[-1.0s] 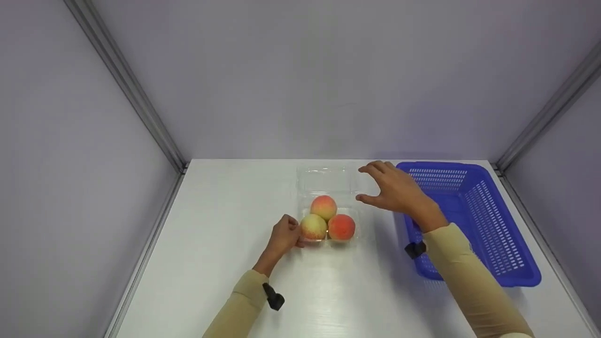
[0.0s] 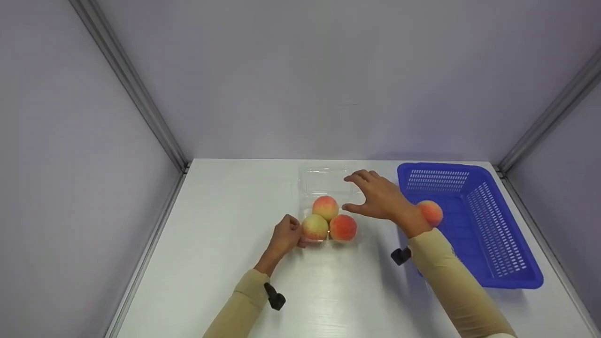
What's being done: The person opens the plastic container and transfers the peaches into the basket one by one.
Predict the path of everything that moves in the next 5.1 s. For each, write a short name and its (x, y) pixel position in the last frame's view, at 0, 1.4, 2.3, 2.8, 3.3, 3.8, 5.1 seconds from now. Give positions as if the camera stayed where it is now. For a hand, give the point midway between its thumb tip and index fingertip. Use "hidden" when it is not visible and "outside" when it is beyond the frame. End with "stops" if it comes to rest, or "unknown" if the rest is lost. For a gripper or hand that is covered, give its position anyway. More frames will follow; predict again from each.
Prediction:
right hand: (345, 193) (336, 208) (333, 216) (333, 220) (334, 221) stops

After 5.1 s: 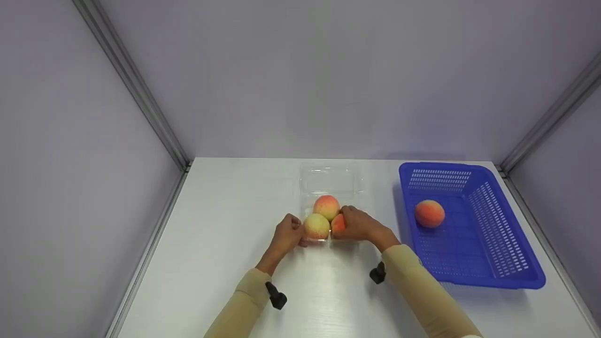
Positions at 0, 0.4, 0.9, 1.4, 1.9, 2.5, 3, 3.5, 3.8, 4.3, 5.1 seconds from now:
orange-red peach: (343, 226) (343, 226) (343, 226) (344, 225) (344, 224) (345, 222) (348, 217) (353, 211) (356, 209) (364, 202) (379, 195)
right hand: (337, 224) (337, 224) (337, 223) (337, 223) (337, 222) (339, 220) (342, 216) (347, 210) (350, 208) (357, 202) (372, 195)

